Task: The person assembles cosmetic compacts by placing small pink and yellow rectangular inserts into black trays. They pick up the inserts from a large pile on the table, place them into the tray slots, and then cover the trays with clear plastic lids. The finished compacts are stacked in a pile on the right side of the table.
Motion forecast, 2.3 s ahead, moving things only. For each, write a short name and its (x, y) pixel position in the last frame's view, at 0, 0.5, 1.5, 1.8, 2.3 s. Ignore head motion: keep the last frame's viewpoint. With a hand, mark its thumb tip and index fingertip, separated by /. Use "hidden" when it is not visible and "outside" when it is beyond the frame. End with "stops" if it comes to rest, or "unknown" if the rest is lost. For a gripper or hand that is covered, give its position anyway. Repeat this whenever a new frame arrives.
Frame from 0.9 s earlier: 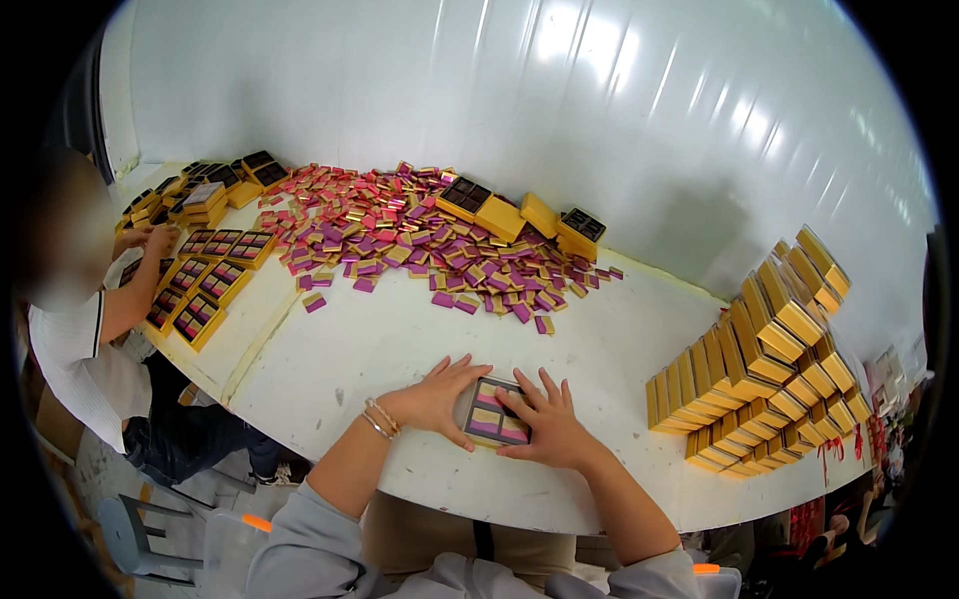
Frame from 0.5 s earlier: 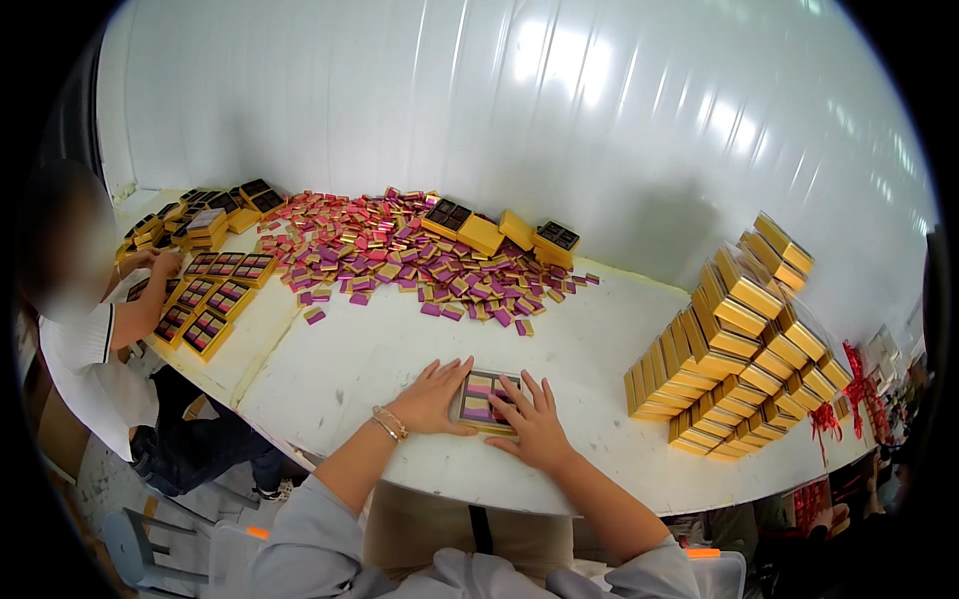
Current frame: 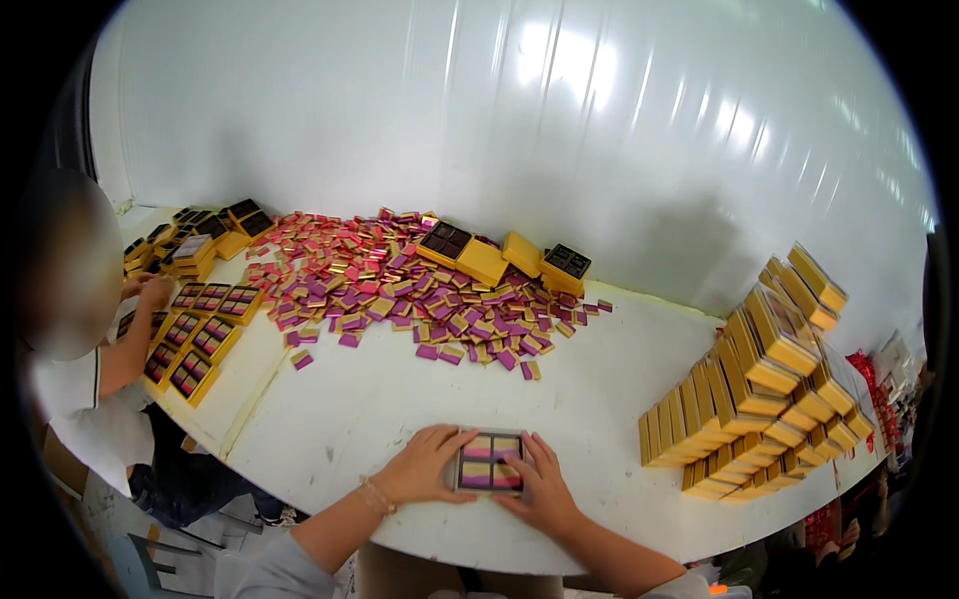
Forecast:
yellow compact with clear lid and colored inserts: (490, 463) (484, 451) (742, 546) (882, 412) (826, 330)
left hand: (474, 499)/(475, 432) (476, 490)/(468, 426) (465, 500)/(472, 446) (474, 500)/(467, 453) (472, 498)/(455, 457)
right hand: (494, 497)/(502, 456) (492, 489)/(505, 442) (764, 555)/(771, 539) (897, 421)/(896, 420) (838, 329)/(841, 340)

